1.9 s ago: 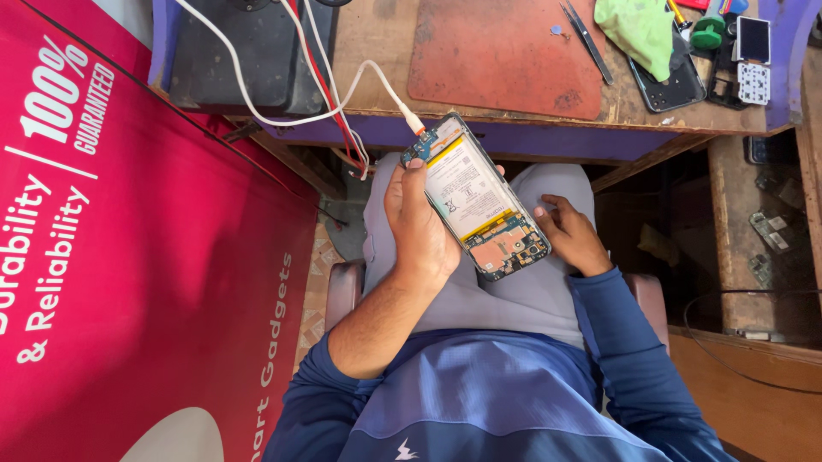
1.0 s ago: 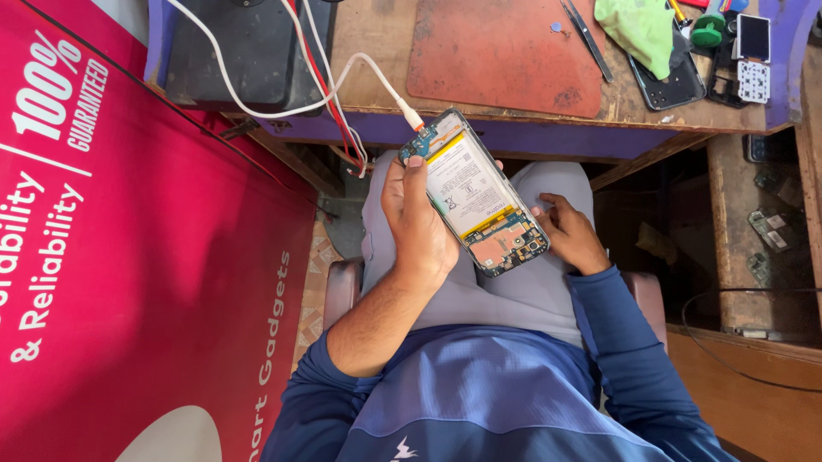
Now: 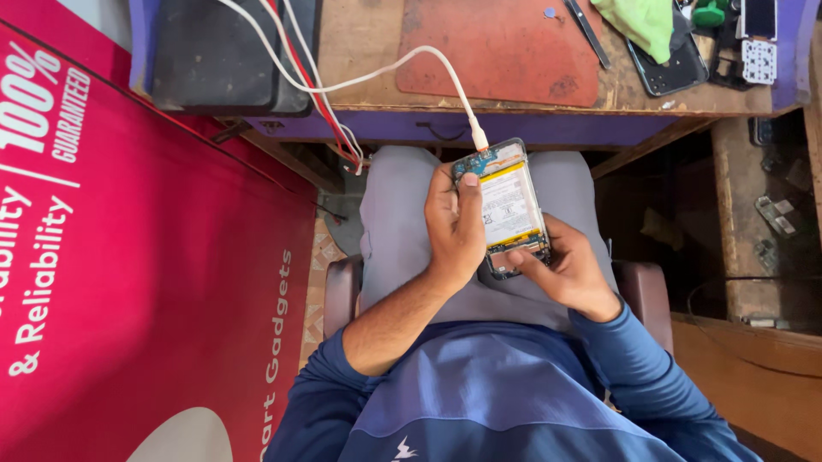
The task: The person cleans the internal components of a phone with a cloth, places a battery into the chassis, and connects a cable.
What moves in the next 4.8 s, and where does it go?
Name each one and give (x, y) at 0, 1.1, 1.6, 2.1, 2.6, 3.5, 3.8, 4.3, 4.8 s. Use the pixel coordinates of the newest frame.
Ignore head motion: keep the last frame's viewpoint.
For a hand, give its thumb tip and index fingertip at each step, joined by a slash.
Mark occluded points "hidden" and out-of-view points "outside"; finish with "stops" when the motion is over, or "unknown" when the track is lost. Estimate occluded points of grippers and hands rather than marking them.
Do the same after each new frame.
opened smartphone with exposed battery: (503, 208) (519, 230) (524, 239) (527, 241) (521, 225) (529, 224) (525, 222) (525, 222) (522, 233)
thick white charging cable: (366, 78) (363, 83) (365, 87) (364, 88) (378, 80) (394, 75) (390, 75) (387, 72) (376, 76)
left hand: (469, 179)/(478, 172) (488, 197)/(500, 191) (490, 203)/(504, 199) (495, 202)/(508, 200) (492, 189)/(502, 188) (503, 187)/(512, 185) (498, 186)/(508, 183) (498, 186)/(509, 181) (499, 193)/(516, 185)
right hand: (515, 255)/(509, 228) (517, 264)/(510, 247) (520, 273)/(513, 248) (522, 276)/(513, 251) (517, 264)/(513, 245) (521, 262)/(518, 243) (523, 263)/(519, 240) (531, 259)/(516, 233) (526, 268)/(511, 246)

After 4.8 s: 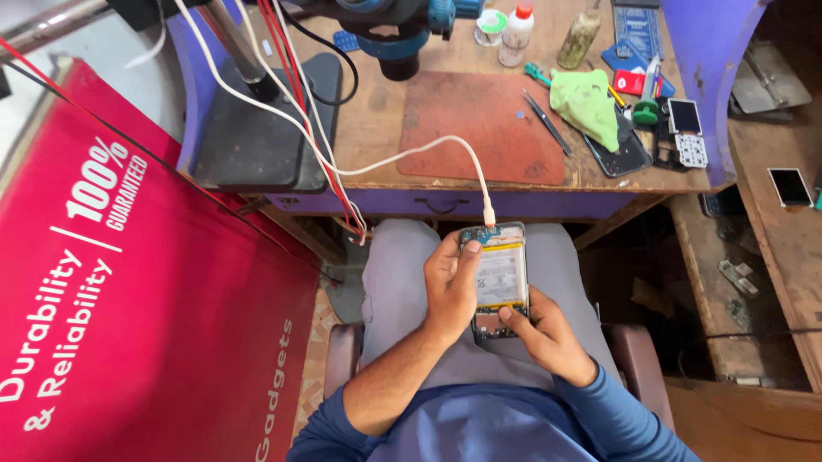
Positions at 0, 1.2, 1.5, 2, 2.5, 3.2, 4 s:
opened smartphone with exposed battery: (498, 278) (499, 296) (512, 297) (518, 297) (518, 299) (517, 298) (526, 303)
thick white charging cable: (383, 162) (406, 148) (432, 157) (440, 151) stops
left hand: (476, 245)/(489, 239) (496, 250)/(509, 251) (517, 261)/(527, 268) (525, 260)/(537, 258) (524, 263)/(536, 261) (523, 260)/(534, 260) (532, 269)/(541, 262)
right hand: (505, 310)/(493, 293) (543, 293)/(525, 286) (566, 263)/(554, 251) (558, 265)/(548, 253) (566, 265)/(550, 254) (564, 264)/(547, 254) (548, 275)/(554, 275)

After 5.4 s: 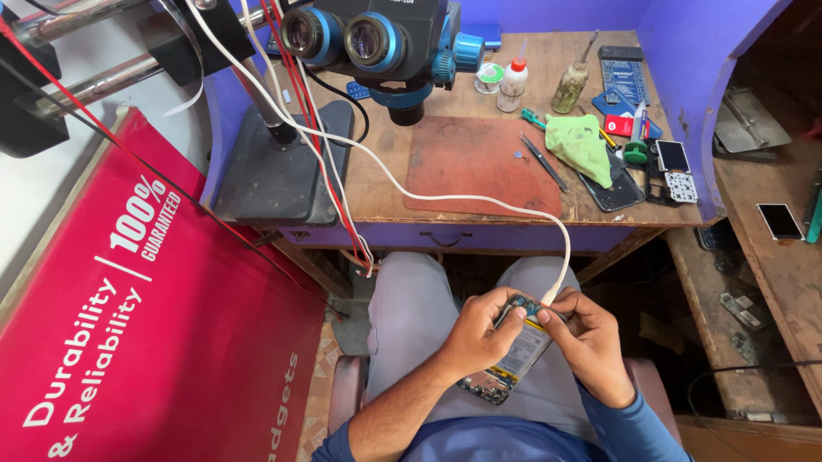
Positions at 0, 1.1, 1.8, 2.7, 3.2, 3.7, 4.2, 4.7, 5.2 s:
opened smartphone with exposed battery: (516, 352) (502, 321) (507, 325) (504, 316) (505, 319) (508, 328) (516, 334) (516, 336) (505, 332)
thick white charging cable: (430, 198) (422, 189) (429, 188) (421, 186) (425, 188) (438, 191) (462, 194) stops
left hand: (522, 312)/(529, 308) (505, 284)/(514, 283) (509, 288)/(520, 286) (499, 278)/(511, 276) (500, 281)/(511, 278) (510, 289)/(521, 288) (522, 299)/(528, 297) (522, 305)/(529, 300) (517, 303)/(523, 302)
right hand: (543, 317)/(544, 315) (537, 293)/(528, 296) (543, 296)/(531, 298) (542, 294)/(532, 294) (542, 294)/(531, 293) (552, 290)/(538, 285) (551, 290)/(548, 288) stops

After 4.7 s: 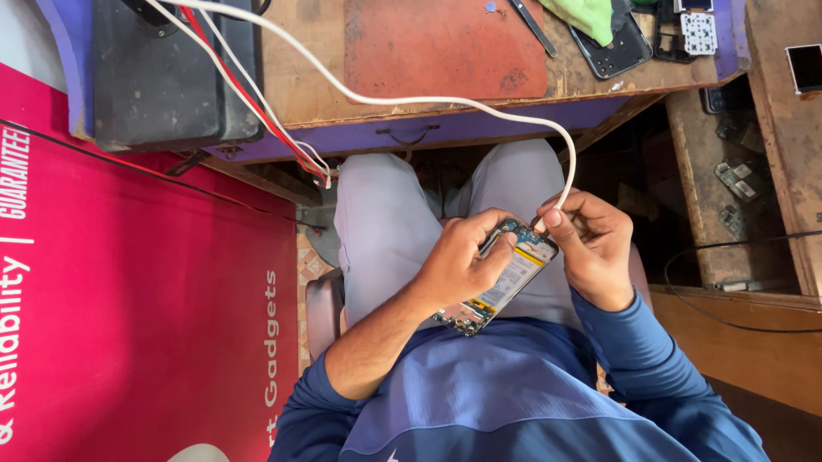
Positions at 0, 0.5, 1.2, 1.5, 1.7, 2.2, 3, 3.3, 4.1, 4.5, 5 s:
opened smartphone with exposed battery: (506, 278) (492, 274) (508, 271) (493, 275) (463, 263) (226, 249) (212, 228) (286, 226) (363, 214) (373, 210) (380, 212)
thick white charging cable: (411, 100) (414, 92) (436, 86) (478, 66) (491, 59) (176, 85) stops
red charging cable with white plug: (242, 95) (242, 95) (242, 95) (242, 95) (242, 95) (242, 95) (229, 90) (318, 73) (433, 167) (468, 138) (451, 134)
red charging cable with white plug: hidden hidden hidden hidden hidden hidden (229, 97) (270, 106) (309, 102) (329, 96) (308, 119)
pair of thin white cables: (259, 98) (259, 98) (259, 98) (259, 98) (259, 98) (259, 98) (258, 112) (302, 121) (335, 108) (350, 105) (336, 115)
left hand: (513, 239)/(521, 230) (506, 236)/(513, 231) (515, 233)/(523, 224) (503, 234)/(512, 228) (480, 223)/(492, 217) (182, 211)/(197, 191) (166, 185)/(178, 163) (265, 174)/(284, 162) (332, 153)/(353, 139) (345, 151)/(363, 139) (370, 163)/(381, 152)
right hand: (552, 214)/(545, 212) (545, 215)/(539, 214) (553, 213)/(552, 212) (596, 190)/(587, 191) (587, 188)/(580, 187) (346, 258)/(337, 248) (276, 149)/(280, 152) (362, 149)/(365, 157) (511, 216)/(501, 185) (558, 188)/(536, 150) (514, 152)/(516, 138)

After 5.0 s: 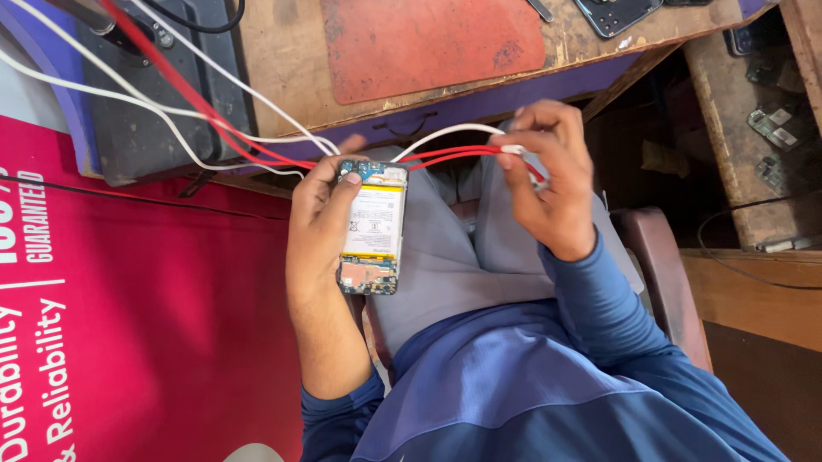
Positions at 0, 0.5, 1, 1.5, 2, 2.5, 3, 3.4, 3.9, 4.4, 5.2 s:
opened smartphone with exposed battery: (372, 227) (378, 236) (402, 266) (404, 272) (400, 266) (364, 253) (346, 279) (347, 294) (351, 316) (373, 332) (341, 377)
red charging cable with white plug: (417, 158) (373, 158) (353, 126) (355, 106) (338, 108) (357, 75) (324, 90) (311, 100) (260, 125) (261, 140) (227, 188)
red charging cable with white plug: (263, 162) (299, 165) (299, 165) (299, 165) (299, 165) (299, 165) (231, 198) (251, 156) (144, 256) (189, 192) (174, 204)
pair of thin white cables: (308, 136) (201, 92) stops
left hand: (355, 178)/(365, 165) (372, 184)/(383, 176) (406, 225)/(427, 216) (412, 234)/(428, 224) (408, 222)/(423, 214) (356, 207)/(357, 178) (338, 226)/(346, 194) (337, 242)/(345, 211) (316, 249)/(336, 229) (342, 262)/(362, 255) (293, 306)/(317, 276)
right hand: (503, 152)/(503, 136) (522, 143)/(514, 130) (466, 212)/(456, 199) (474, 223)/(442, 216) (450, 217)/(418, 200) (400, 229)/(404, 223) (407, 253)/(411, 263) (401, 158)/(398, 177) (333, 215)/(315, 211) (396, 200)/(367, 171) (365, 236)/(333, 210)

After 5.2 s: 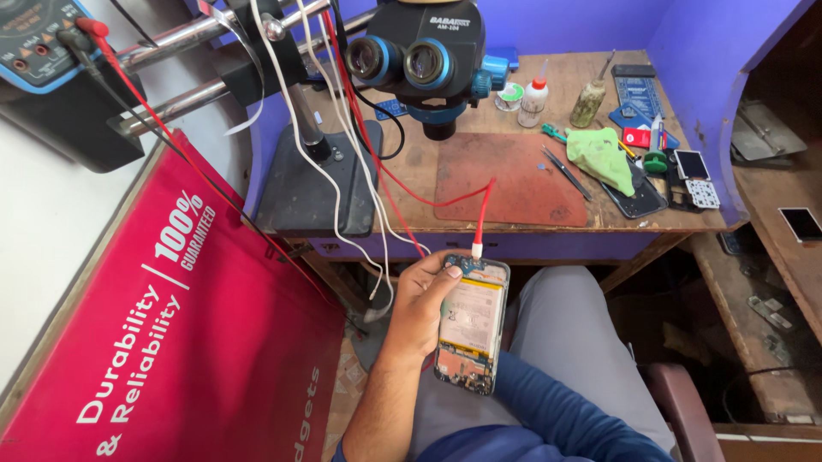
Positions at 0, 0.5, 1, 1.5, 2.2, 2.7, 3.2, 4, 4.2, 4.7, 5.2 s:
opened smartphone with exposed battery: (471, 323) (482, 312) (503, 328) (509, 310) (524, 200) (533, 196) stops
red charging cable with white plug: (443, 204) (443, 198) (450, 202) (427, 199) (428, 167) (407, 167) stops
red charging cable with white plug: (383, 218) (424, 207) stops
red multimeter probe lead: (173, 139) (173, 139) (173, 139) (173, 139) (173, 139) (173, 139) (188, 152) (487, 218) (441, 291) (464, 261) (516, 202)
black multimeter probe lead: (218, 190) (218, 190) (218, 190) (218, 190) (218, 190) (218, 190) (325, 196) (486, 206) (418, 320) (452, 304) (450, 245)
left hand: (459, 269)/(473, 260) (474, 257)/(483, 250) (498, 259)/(510, 253) (485, 251)/(500, 235) (470, 219)/(469, 208) (218, 124)/(214, 143) (215, 157)/(192, 154) (493, 284)/(490, 300) (416, 272)/(438, 281) (512, 269)/(491, 218) (490, 200)/(483, 189)
right hand: (472, 275)/(455, 255) (508, 271)/(502, 261) (556, 275)/(543, 267) (528, 287)/(532, 249) (530, 207)/(542, 153) (539, 179)/(549, 153) (501, 247)/(505, 243) (492, 256)/(467, 239) (475, 307)/(455, 284) (499, 263)/(497, 265) (550, 157)/(549, 148)

